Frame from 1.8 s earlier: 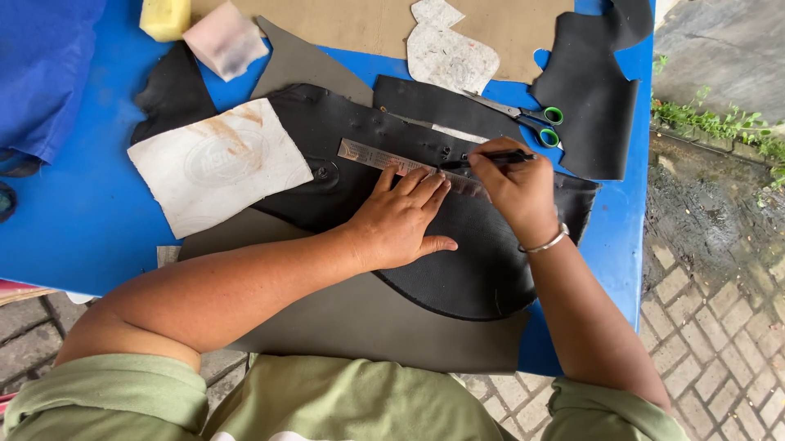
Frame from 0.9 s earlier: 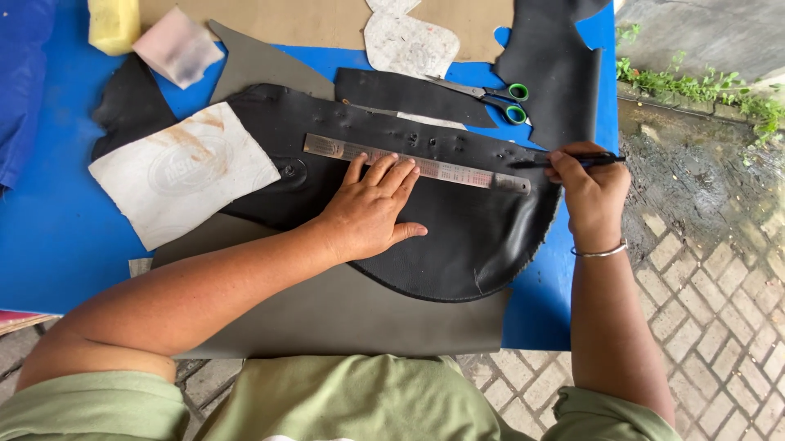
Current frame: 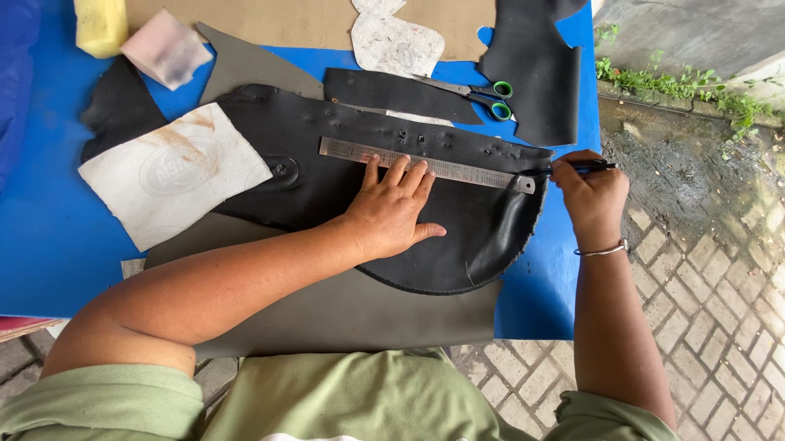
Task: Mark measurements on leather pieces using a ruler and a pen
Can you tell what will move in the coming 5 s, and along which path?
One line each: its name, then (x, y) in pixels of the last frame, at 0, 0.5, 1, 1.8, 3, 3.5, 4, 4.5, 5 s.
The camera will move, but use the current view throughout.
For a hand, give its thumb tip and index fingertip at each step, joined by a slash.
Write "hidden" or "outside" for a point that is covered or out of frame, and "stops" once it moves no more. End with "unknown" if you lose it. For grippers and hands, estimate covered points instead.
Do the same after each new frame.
metal ruler: (427, 167) (422, 153) (420, 155) (417, 154) (413, 144) (416, 145) (417, 146) (412, 145) (437, 153)
black pen: (568, 169) (480, 120) (359, 95) (558, 150) (490, 161) (369, 78) (405, 99) (540, 140) (521, 132)
left hand: (445, 232)/(430, 177) (439, 218)/(427, 160) (435, 221)/(420, 171) (431, 217)/(419, 164) (387, 149)/(385, 152) (413, 190)/(409, 152) (412, 194)/(408, 153) (409, 192)/(406, 153) (433, 205)/(429, 160)
right hand: (561, 165)/(559, 167) (464, 120)/(465, 117) (341, 103)/(341, 98) (548, 146)/(545, 147) (474, 167)/(471, 157) (360, 71)/(360, 71) (397, 92)/(395, 92) (538, 130)/(530, 136) (513, 122)/(506, 125)

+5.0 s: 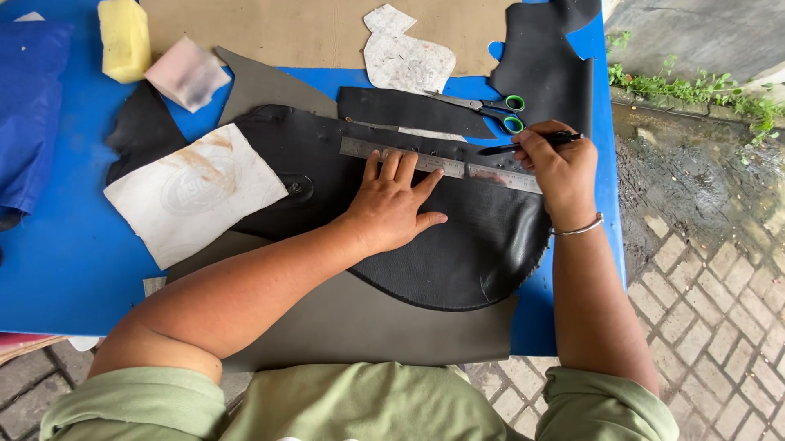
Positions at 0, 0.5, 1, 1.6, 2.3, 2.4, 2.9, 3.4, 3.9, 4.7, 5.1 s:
metal ruler: (446, 167) (446, 163) (440, 155) (432, 153) (432, 155) (429, 154) (433, 153) (434, 144) (429, 156) stops
black pen: (532, 145) (551, 152) (571, 149) (387, 100) (515, 133) (538, 140) (525, 143) (500, 161) (497, 175) (377, 111) (503, 137)
left hand: (444, 218)/(439, 174) (443, 214)/(438, 169) (436, 203)/(430, 161) (434, 207)/(425, 161) (432, 207)/(423, 163) (432, 206)/(423, 163) (406, 164)/(408, 142) (390, 140)/(390, 146) (394, 156)/(396, 159) (425, 208)/(426, 167) (421, 208)/(422, 169)
right hand: (523, 135)/(516, 138) (547, 140)/(539, 145) (570, 141)/(566, 144) (376, 94)/(375, 95) (508, 125)/(507, 128) (532, 132)/(528, 137) (512, 140)/(505, 130) (482, 166)/(489, 154) (488, 180)/(483, 167) (369, 107)/(366, 105) (498, 128)/(497, 128)

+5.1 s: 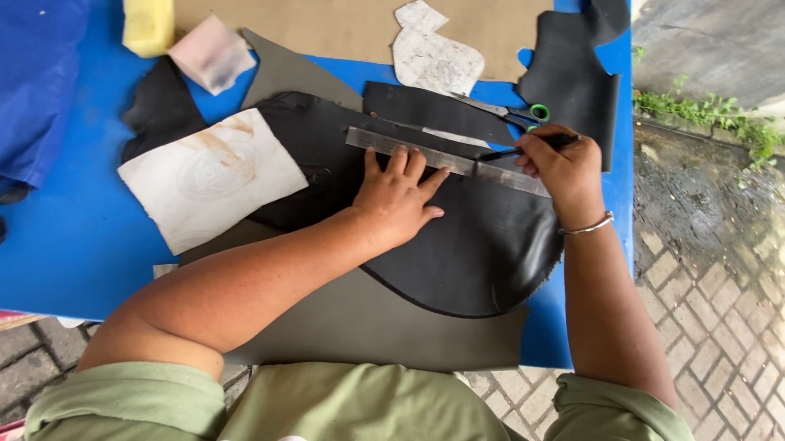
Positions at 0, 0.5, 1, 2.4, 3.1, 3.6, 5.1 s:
metal ruler: (451, 163) (453, 164) (453, 162) (449, 179) (448, 179) (453, 178) (448, 194)
black pen: (529, 148) (592, 175) (597, 174) (405, 133) (587, 180) (602, 176) (601, 175)
left hand: (439, 213)/(442, 172) (440, 210)/(443, 161) (430, 163)/(432, 145) (453, 243)/(445, 187) (421, 182)/(432, 178) (429, 169)/(428, 171) (418, 206)/(427, 207)
right hand: (525, 138)/(523, 139) (595, 166)/(584, 173) (599, 163)/(594, 164) (392, 128)/(393, 128) (583, 168)/(581, 175) (599, 164)/(600, 165) (599, 161)/(600, 166)

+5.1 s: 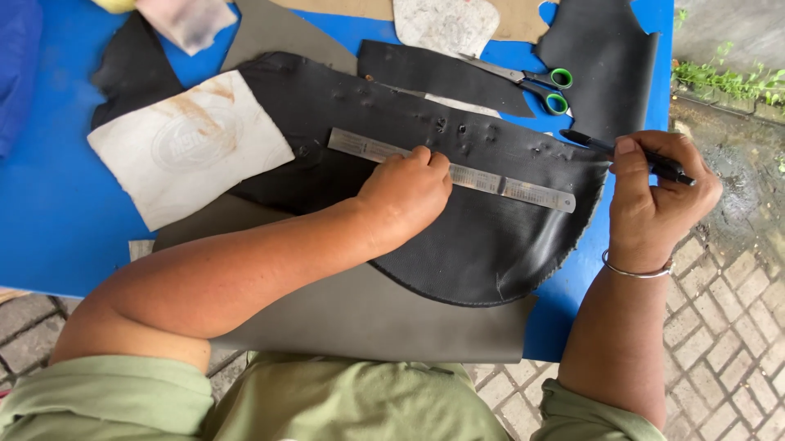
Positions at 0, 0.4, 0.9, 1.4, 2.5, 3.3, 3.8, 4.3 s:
metal ruler: (451, 174) (450, 175) (451, 174) (444, 174) (449, 190) (442, 193) stops
black pen: (628, 156) (436, 134) (438, 131) (591, 183) (539, 149) (478, 162) (613, 213) (570, 191)
left hand: (418, 187)/(428, 189) (464, 245)/(456, 185) (454, 248)/(449, 183) (452, 247)/(448, 182) (423, 207)/(437, 212) (447, 263)/(453, 207) (429, 195)/(445, 186) (420, 192)/(440, 189)
right hand: (627, 139)/(627, 145) (424, 124)/(428, 124) (424, 122)/(426, 128) (588, 173)/(585, 177) (526, 129)/(525, 132) (470, 156)/(471, 155) (611, 200)/(607, 203) (566, 177)/(564, 179)

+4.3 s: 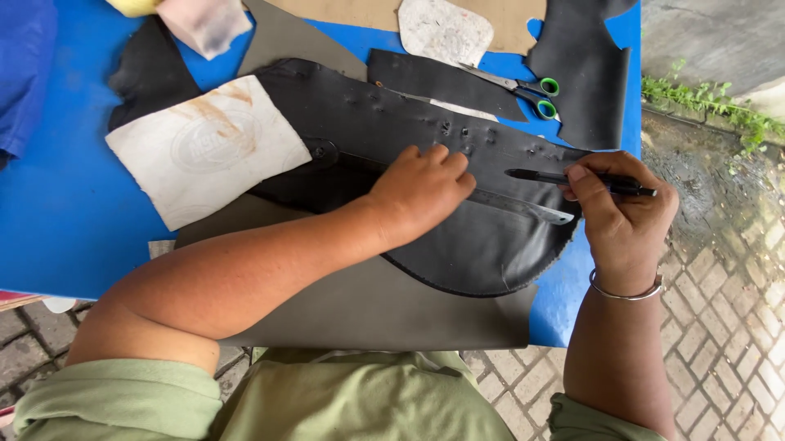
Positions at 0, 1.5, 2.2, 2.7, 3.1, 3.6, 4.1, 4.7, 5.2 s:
metal ruler: (456, 190) (449, 202) (450, 214) (448, 219) (449, 221) (445, 219) (449, 224) (441, 238) (441, 238)
black pen: (581, 183) (605, 217) (596, 195) (404, 166) (472, 187) (600, 235) (576, 202) (393, 187) (534, 227)
left hand: (434, 189)/(454, 185) (438, 207)/(450, 202) (420, 226)/(439, 227) (450, 249)/(448, 239) (443, 245)/(444, 236) (437, 228)/(442, 228) (456, 225)/(462, 228) (442, 272)/(450, 261) (440, 262)/(436, 261)
right hand: (578, 170)/(575, 172) (604, 207)/(596, 207) (589, 181)/(588, 183) (391, 162)/(387, 157) (462, 180)/(460, 178) (596, 226)/(594, 226) (565, 189)/(567, 194) (378, 186)/(381, 187) (526, 217)/(528, 222)

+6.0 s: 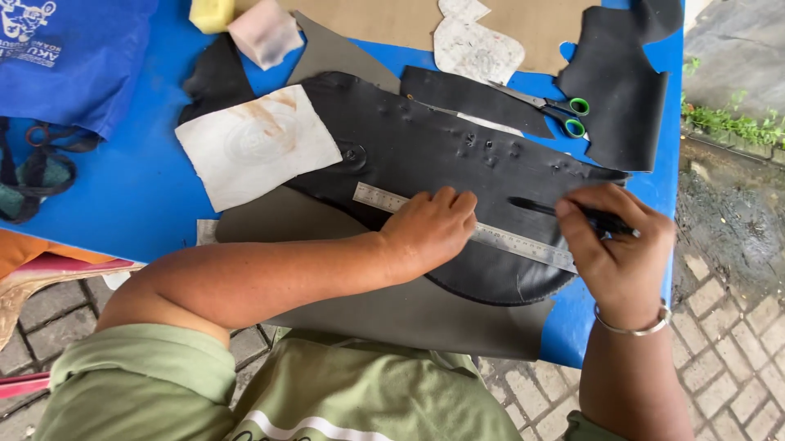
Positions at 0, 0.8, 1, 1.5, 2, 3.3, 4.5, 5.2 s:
metal ruler: (466, 228) (464, 228) (467, 229) (479, 210) (477, 209) (476, 179) (477, 174) (473, 170)
black pen: (574, 216) (537, 210) (591, 236) (589, 200) (411, 148) (417, 113) (438, 106) (602, 168)
left hand: (443, 218)/(452, 227) (447, 240)/(452, 231) (436, 230)/(441, 234) (454, 180)/(467, 187) (472, 238)/(462, 214) (473, 226)/(464, 181) (473, 234)/(476, 179) (470, 230)/(469, 175)
right hand: (567, 201)/(566, 208) (528, 203)/(528, 202) (583, 226)/(586, 227) (580, 186)/(580, 190) (405, 141)/(406, 141) (416, 112)/(416, 108) (429, 107)/(431, 97) (599, 162)/(600, 159)

